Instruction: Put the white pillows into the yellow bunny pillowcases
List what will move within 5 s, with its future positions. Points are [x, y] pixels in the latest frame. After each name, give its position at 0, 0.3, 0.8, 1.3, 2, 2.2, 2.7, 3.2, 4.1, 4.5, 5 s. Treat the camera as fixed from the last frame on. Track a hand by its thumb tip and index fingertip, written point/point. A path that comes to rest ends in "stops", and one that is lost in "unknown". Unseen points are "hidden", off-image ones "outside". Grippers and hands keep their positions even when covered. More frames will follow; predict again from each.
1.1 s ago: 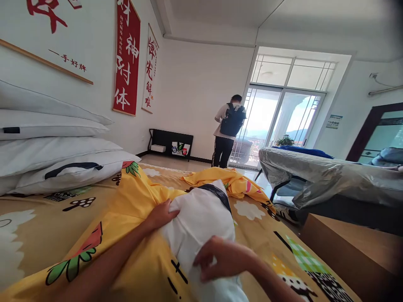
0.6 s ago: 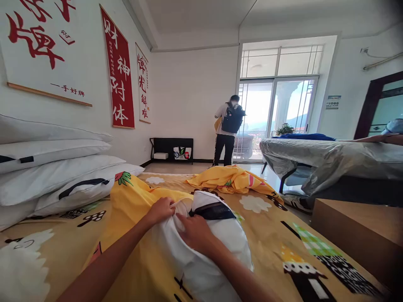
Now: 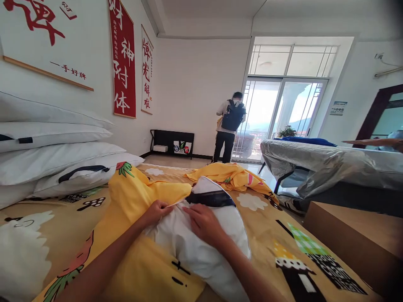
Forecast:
white pillow with navy band: [205, 235] [203, 236] [220, 188] [210, 201] [205, 219] [205, 219] [205, 219] [205, 219] [205, 219] [205, 219] [206, 231]
yellow bunny pillowcase: [132, 226] [133, 228] [162, 181] [206, 150] [195, 182] [198, 185] [204, 196] [208, 217] [202, 220] [199, 179] [199, 179]
left hand: [176, 205]/[163, 212] [184, 197]/[171, 202] [214, 139]/[210, 150] [169, 190]/[165, 197] [182, 188]/[188, 173] [179, 183]/[189, 173] [165, 208]/[163, 214] [164, 252]/[157, 267] [136, 252]/[147, 256] [171, 171]/[175, 161] [155, 265]/[162, 250]
right hand: [191, 215]/[183, 208] [221, 221]/[218, 213] [219, 181]/[224, 180] [211, 202]/[199, 192] [220, 197]/[215, 189] [233, 188]/[227, 187] [269, 214]/[266, 217] [303, 257]/[292, 252] [281, 276]/[287, 291] [240, 174]/[244, 162] [264, 254]/[253, 238]

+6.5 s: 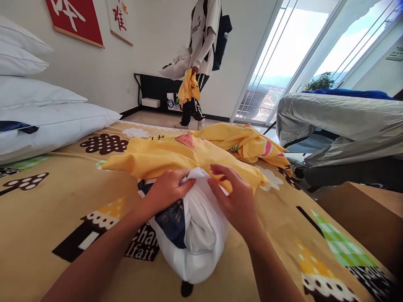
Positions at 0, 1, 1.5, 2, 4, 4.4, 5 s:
white pillow with navy band: [190, 225] [192, 207] [190, 196] [201, 215] hidden [222, 210] [183, 205]
yellow bunny pillowcase: [179, 158] [187, 158] [190, 158] [189, 163] [187, 167] [187, 164] [183, 152]
right hand: [207, 184]/[206, 173] [191, 225]/[163, 206] [203, 202]/[180, 179] [182, 211]/[165, 192] unknown

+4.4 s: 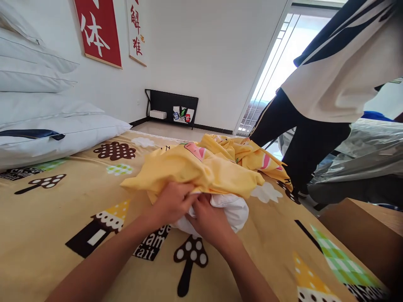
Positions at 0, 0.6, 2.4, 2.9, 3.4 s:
white pillow with navy band: [217, 212] [185, 202] [157, 191] [175, 195] [199, 200]
yellow bunny pillowcase: [189, 172] [186, 161] [163, 145] [145, 131] [255, 176]
left hand: [198, 193]/[190, 204] [157, 165]/[153, 166] [149, 160]/[152, 161] [139, 169]/[136, 183] [142, 157]/[140, 159]
right hand: [188, 208]/[185, 192] [210, 238]/[207, 188] [178, 214]/[171, 208] [201, 190]/[198, 190] [250, 178]/[262, 158]

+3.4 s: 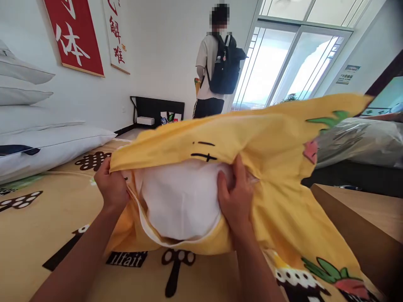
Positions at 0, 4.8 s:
white pillow with navy band: [179, 200] [162, 197]
yellow bunny pillowcase: [227, 172] [153, 245]
right hand: [224, 174]/[233, 156] [211, 220]/[218, 218]

